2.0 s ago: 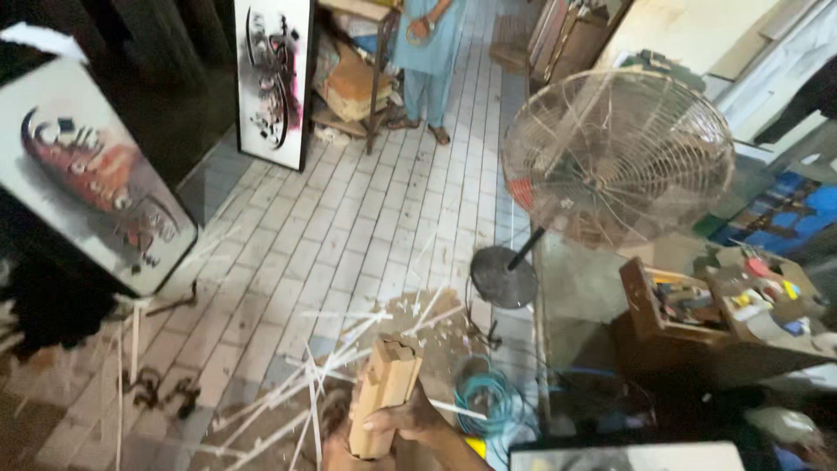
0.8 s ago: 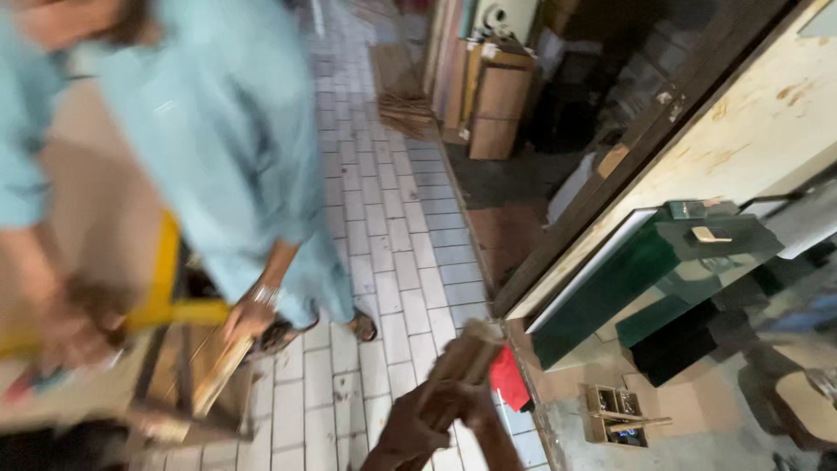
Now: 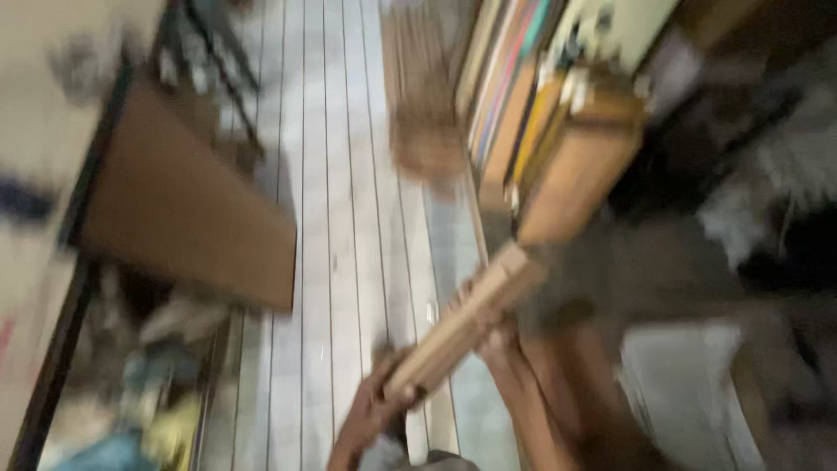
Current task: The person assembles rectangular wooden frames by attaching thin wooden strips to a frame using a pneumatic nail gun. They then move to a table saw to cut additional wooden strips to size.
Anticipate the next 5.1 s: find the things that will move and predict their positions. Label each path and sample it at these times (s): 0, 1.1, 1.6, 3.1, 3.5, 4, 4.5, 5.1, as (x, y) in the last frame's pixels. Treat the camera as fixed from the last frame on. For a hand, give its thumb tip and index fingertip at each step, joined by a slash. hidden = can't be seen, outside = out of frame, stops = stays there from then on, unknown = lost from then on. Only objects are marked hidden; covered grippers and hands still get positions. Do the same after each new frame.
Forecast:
bundle of wooden strips: (464, 323) outside outside outside outside outside outside outside
left hand: (424, 392)/(417, 346) outside outside outside outside outside outside outside
right hand: (477, 306)/(479, 263) outside outside outside outside outside outside outside

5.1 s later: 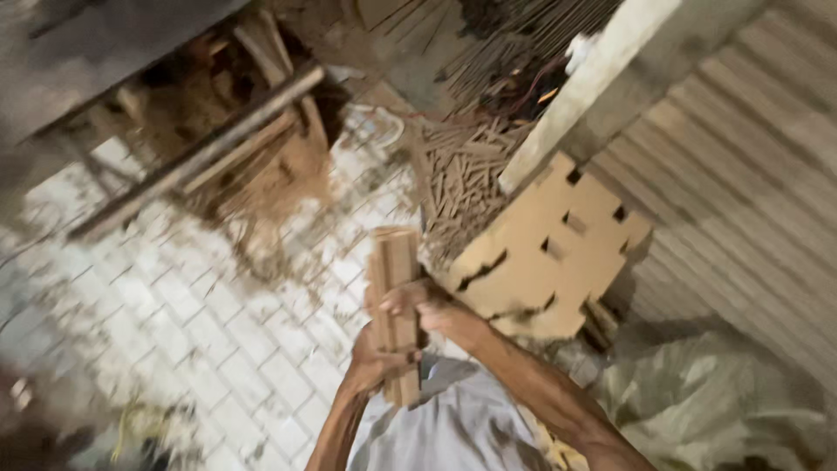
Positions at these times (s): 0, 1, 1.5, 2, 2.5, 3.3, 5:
bundle of wooden strips: (398, 314) (329, 50) (322, 73) (226, 44) outside outside hidden
left hand: (417, 354)/(414, 329) (368, 91)/(379, 82) (340, 75)/(319, 85) (249, 37)/(247, 55) outside (235, 15)/(234, 21) (593, 100)/(594, 99)
right hand: (386, 301)/(374, 284) (555, 92)/(594, 74) (435, 87)/(441, 88) (230, 44)/(209, 32) outside outside (219, 41)/(203, 51)

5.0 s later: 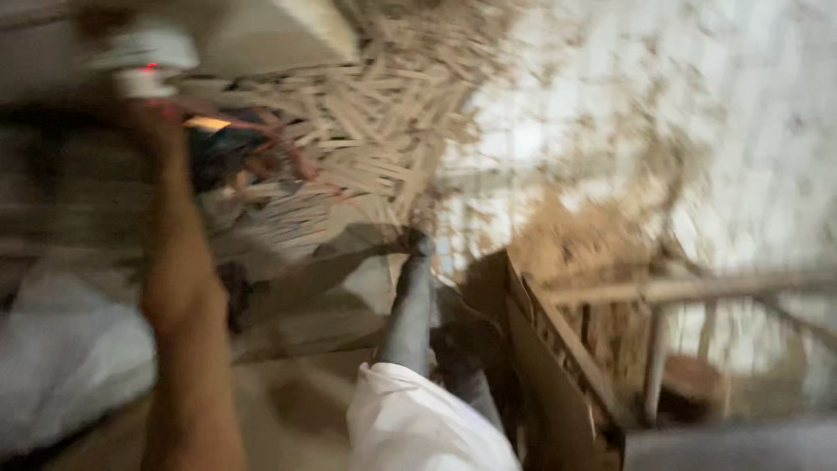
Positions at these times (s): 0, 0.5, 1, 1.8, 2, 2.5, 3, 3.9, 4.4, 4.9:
bundle of wooden strips: hidden outside outside outside outside outside outside outside outside (664, 464)
left hand: (180, 35)/(173, 38) (435, 277)/(436, 262) (349, 302)/(347, 292) (384, 410)/(383, 404) (387, 401)/(385, 394) (435, 316)/(435, 308) outside/(675, 470) (619, 445)/(651, 444) (629, 442)/(661, 439) (657, 426)/(708, 425)
right hand: (703, 451)/(737, 450) outside outside outside outside outside outside outside outside outside

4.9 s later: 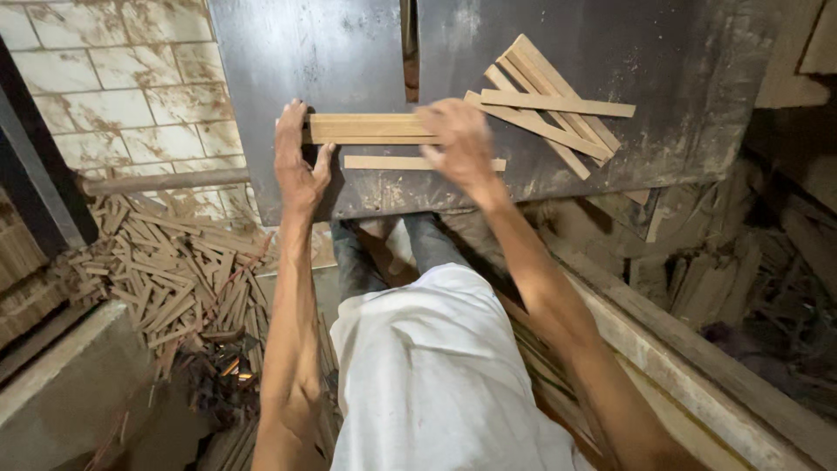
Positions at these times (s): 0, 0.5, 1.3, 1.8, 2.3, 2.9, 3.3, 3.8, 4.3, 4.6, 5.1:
bundle of wooden strips: (386, 128) (408, 127) (373, 133) (370, 117) (420, 111) (421, 111) (444, 84) (466, 67) (480, 47) (481, 33) (485, 23)
left hand: (330, 144)/(299, 103) (342, 149)/(330, 107) (380, 104)/(355, 67) (335, 128)/(281, 94) (357, 133)/(343, 97) (364, 132)/(348, 95) (400, 102)/(389, 66) (390, 84)/(382, 51) (399, 71)/(395, 34) (398, 58)/(392, 20) (403, 49)/(396, 12)
right hand: (429, 142)/(424, 109) (472, 147)/(469, 104) (363, 124)/(363, 100) (409, 127)/(396, 97) (465, 126)/(472, 85) (472, 121)/(474, 86) (461, 103)/(459, 71) (472, 86)/(471, 53) (480, 68)/(481, 41) (481, 53)/(480, 26) (478, 43)/(483, 21)

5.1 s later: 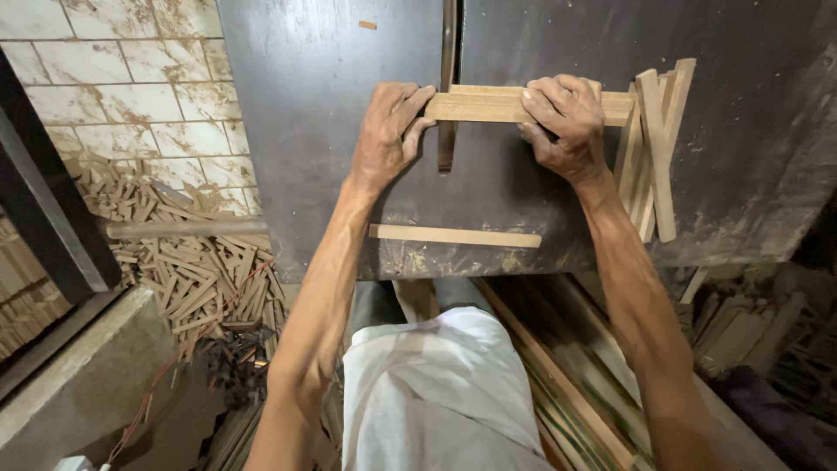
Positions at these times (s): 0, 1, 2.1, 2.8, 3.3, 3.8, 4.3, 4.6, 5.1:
bundle of wooden strips: (526, 105) (537, 81) (527, 176) (482, 207) (472, 224) (470, 233) (471, 255) stops
bundle of wooden strips: (655, 150) (655, 150) (655, 150) (655, 150) (655, 150) (655, 150) (655, 150) (657, 180) (651, 185)
single thin wooden strip: (454, 235) (454, 235) (454, 235) (447, 247) (458, 241) (461, 246) (457, 267) stops
left hand: (433, 122)/(429, 88) (443, 96)/(442, 61) unknown
right hand: (516, 121)/(524, 98) (532, 94)/(534, 72) (528, 194)/(537, 173) (473, 215)/(469, 198) (470, 237)/(460, 212) (541, 244)/(563, 204) (654, 198)/(683, 177) (672, 192)/(680, 171) (647, 197)/(672, 177)

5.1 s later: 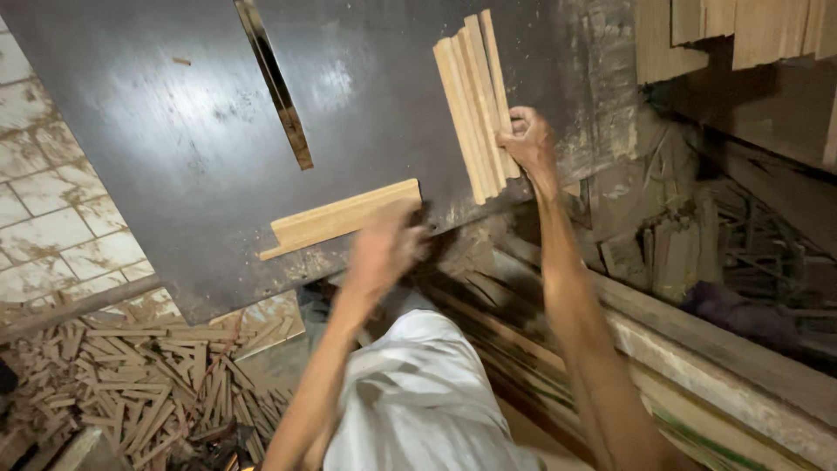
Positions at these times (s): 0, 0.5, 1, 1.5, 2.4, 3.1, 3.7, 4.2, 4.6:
bundle of wooden strips: (476, 107) (471, 112) (458, 116) (468, 115) (468, 121) (515, 95) (506, 145) (368, 273) (333, 259)
left hand: (414, 227)/(407, 200) (467, 221)/(475, 173) (463, 217)/(470, 179) (457, 212)/(462, 188) (478, 215)/(478, 188) (532, 147)/(496, 42) (501, 159)/(517, 86) (333, 311)/(278, 256) (316, 289)/(257, 253)
right hand: (494, 128)/(506, 106) (489, 145)/(489, 131) (462, 154)/(487, 125) (471, 148)/(487, 108) (478, 144)/(477, 139) (479, 143)/(494, 105) (469, 156)/(479, 106) (390, 281)/(370, 242) (358, 266)/(333, 240)

